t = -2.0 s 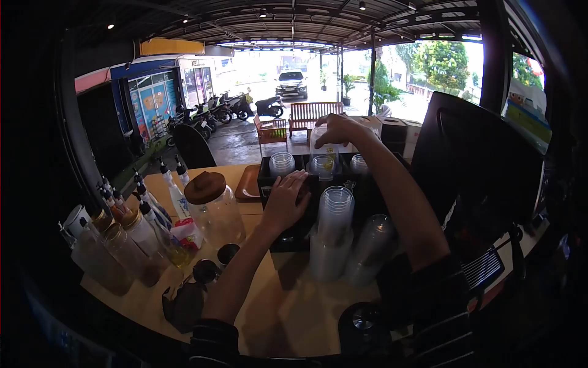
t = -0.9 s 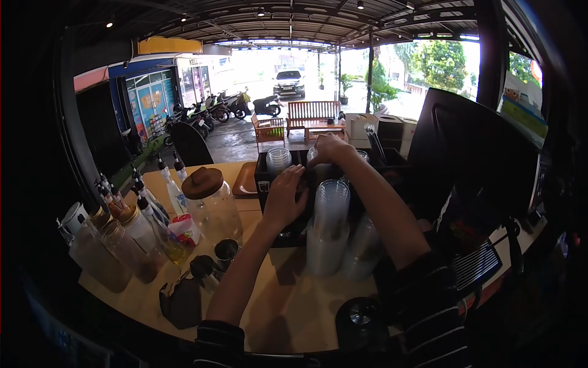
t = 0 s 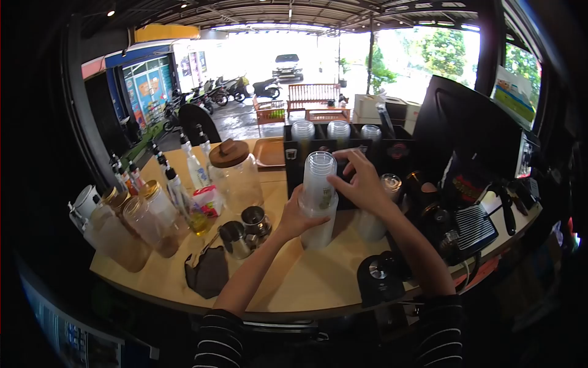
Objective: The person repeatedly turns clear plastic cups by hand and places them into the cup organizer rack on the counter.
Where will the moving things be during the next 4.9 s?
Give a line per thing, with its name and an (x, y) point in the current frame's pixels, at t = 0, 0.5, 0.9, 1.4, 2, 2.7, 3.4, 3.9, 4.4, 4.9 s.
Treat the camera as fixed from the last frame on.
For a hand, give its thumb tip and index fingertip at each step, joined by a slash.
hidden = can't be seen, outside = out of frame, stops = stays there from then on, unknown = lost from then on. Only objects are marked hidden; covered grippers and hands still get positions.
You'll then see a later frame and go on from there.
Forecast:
clear plastic cup: (319, 177) (287, 184) (287, 182) (254, 160) (199, 221) (214, 223) (234, 219) (291, 150) (373, 110) (374, 119)
stack of clear plastic cups: (318, 202) (290, 208) stops
left hand: (327, 220)/(309, 186) (296, 228)/(279, 195) (298, 227)/(281, 195) (248, 202)/(237, 174) (192, 241)/(174, 211) (202, 238)/(194, 212) (214, 222)/(214, 206) (300, 160)/(278, 128) (363, 135)/(348, 100) (336, 165)/(328, 142)
right hand: (331, 179)/(335, 157) (284, 222)/(294, 177) (284, 222)/(294, 178) (269, 194)/(270, 139) (224, 226)/(217, 209) (237, 227)/(230, 215) (261, 230)/(251, 214) (327, 180)/(339, 158) (364, 111)/(376, 82) (366, 121)/(372, 105)

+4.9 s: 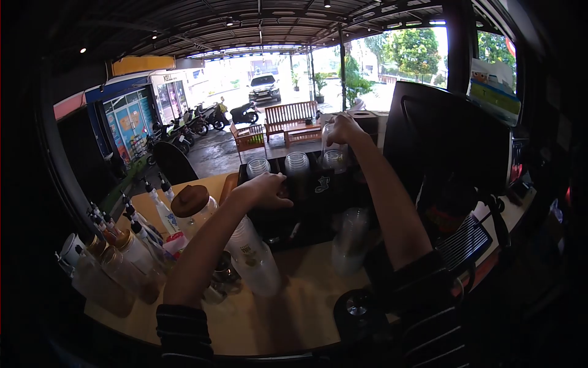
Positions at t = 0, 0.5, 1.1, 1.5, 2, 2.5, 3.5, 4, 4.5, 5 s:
clear plastic cup: (334, 144) (335, 152) (333, 155) (333, 160) stops
clear plastic cup: (243, 239) (243, 239) (243, 239) (243, 239) (247, 237) (247, 237) (217, 221) (170, 270) (194, 299) (199, 299)
stack of clear plastic cups: (254, 258) (254, 258) (254, 258) (254, 258) (249, 263) (250, 264) (251, 274) (250, 260) stops
left hand: (290, 207)/(283, 180) (289, 208)/(284, 177) (277, 179)/(269, 155) (244, 268)/(211, 228) (262, 277)/(225, 238) (261, 277)/(222, 239) (260, 277)/(229, 238) (159, 275)/(157, 254) (196, 322)/(175, 291) (200, 319)/(180, 284)
right hand: (324, 148)/(331, 128) (327, 163)/(333, 148) (318, 156)/(329, 146) (250, 251)/(262, 210) (239, 276)/(254, 235) (240, 274)/(257, 235) (225, 259)/(233, 213) (197, 293)/(163, 254) (211, 296)/(208, 295) (214, 302)/(212, 299)

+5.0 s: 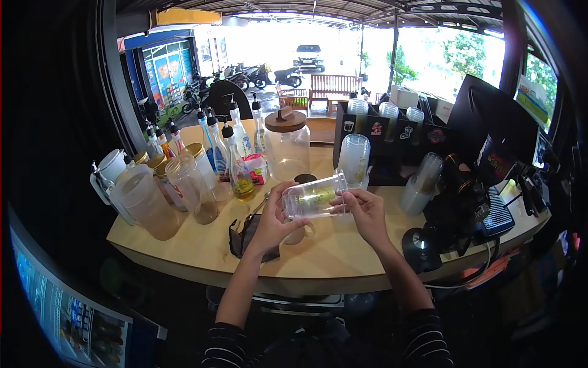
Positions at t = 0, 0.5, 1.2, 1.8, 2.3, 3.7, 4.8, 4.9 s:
clear plastic cup: (316, 197) (320, 197) (323, 194) (325, 145) (371, 87) (355, 106) stops
clear plastic cup: (355, 155) (355, 155) (355, 155) (355, 155) (355, 155) (355, 155) (354, 146) (354, 141)
stack of clear plastic cups: (351, 175) (351, 175) (351, 175) (351, 175) (351, 175) (351, 175) (348, 192) (348, 191)
left hand: (310, 220)/(294, 182) (310, 217)/(302, 181) (316, 215)/(304, 174) (336, 155)/(321, 131) (376, 104)/(360, 71) (344, 111)/(339, 102) (361, 195)/(336, 162) (359, 195)/(336, 158)
right hand: (345, 193)/(335, 195) (350, 194)/(338, 194) (352, 195)/(340, 193) (358, 179)/(361, 165) (371, 87)/(377, 60) (350, 108)/(353, 90) (346, 177)/(363, 144) (348, 173)/(366, 138)

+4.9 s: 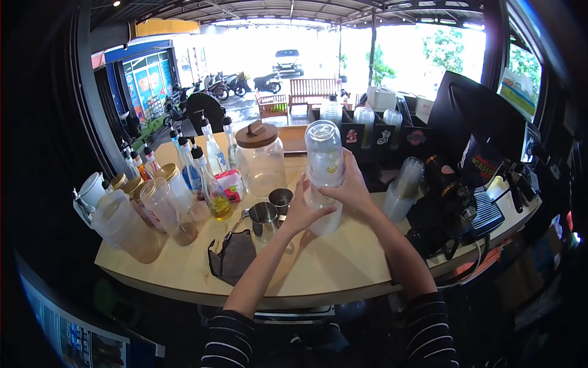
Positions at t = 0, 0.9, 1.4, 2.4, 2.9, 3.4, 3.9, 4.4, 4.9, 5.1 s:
clear plastic cup: (325, 155) (260, 205) (272, 215) (287, 214) (312, 176) (368, 99) (369, 102) (363, 111) stops
left hand: (335, 210)/(308, 172) (246, 218)/(240, 198) (253, 215)/(257, 208) (275, 212)/(276, 208) (316, 180)/(301, 163) (376, 118)/(358, 85) (340, 121)/(331, 123) stops
right hand: (320, 189)/(338, 149) (297, 219)/(292, 210) (303, 217)/(292, 208) (320, 219)/(306, 209) (336, 211)/(326, 194) (363, 110)/(374, 79) (362, 98)/(365, 78) (355, 115)/(361, 98) (356, 122)/(358, 105) (356, 122)/(359, 105)

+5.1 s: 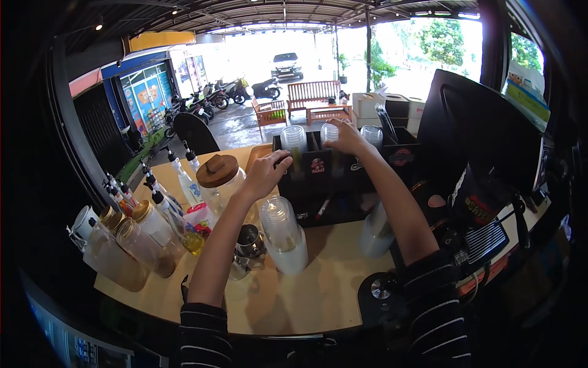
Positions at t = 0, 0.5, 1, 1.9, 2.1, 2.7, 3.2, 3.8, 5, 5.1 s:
clear plastic cup: (278, 219) (278, 219) (283, 220) (220, 245) (212, 263) (223, 274) (230, 274) (233, 261) (372, 120) (373, 121)
left hand: (291, 160)/(286, 151) (277, 244)/(251, 204) (291, 264)/(261, 219) (221, 268)/(190, 231) (212, 282)/(191, 250) (209, 286)/(203, 259) (213, 281)/(211, 258) (231, 271)/(225, 246) (334, 189)/(314, 148) (331, 193)/(312, 149)
right hand: (323, 147)/(329, 124) (284, 223)/(300, 186) (276, 258)/(290, 216) (252, 259)/(231, 223) (232, 271)/(237, 246) (244, 285)/(237, 274) (250, 291)/(243, 278) (251, 300)/(248, 281) (365, 113)/(372, 87) (363, 115)/(368, 92)

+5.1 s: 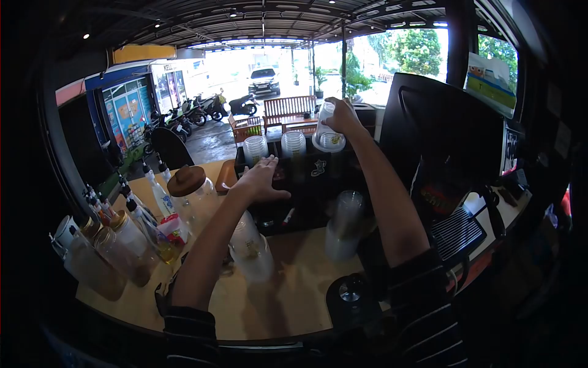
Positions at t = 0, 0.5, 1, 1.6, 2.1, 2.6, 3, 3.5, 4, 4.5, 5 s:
clear plastic cup: (331, 127) (332, 135) (332, 139) stops
clear plastic cup: (244, 233) (244, 233) (244, 233) (244, 233) (240, 231) (249, 238) (240, 226) (173, 260) (166, 274) (186, 286) (189, 283)
stack of clear plastic cups: (252, 250) (252, 250) (252, 250) (252, 250) (252, 250) (243, 258) (230, 276) (137, 315) stops
left hand: (289, 197)/(272, 157) (285, 203)/(272, 157) (286, 202)/(273, 157) (257, 177)/(245, 151) (244, 273)/(224, 229) (261, 278)/(232, 235) (258, 278)/(228, 236) (165, 273)/(150, 234) (168, 300)/(147, 265) (180, 298)/(170, 269) (180, 293)/(179, 268)
right hand: (321, 122)/(326, 100) (323, 130)/(328, 119) (324, 138)/(332, 131) (286, 150)/(291, 131) (239, 266)/(249, 218) (243, 273)/(256, 237) (233, 263)/(252, 224) (207, 276)/(179, 244) (188, 286)/(183, 273) (208, 288)/(203, 280) (210, 289)/(205, 278)

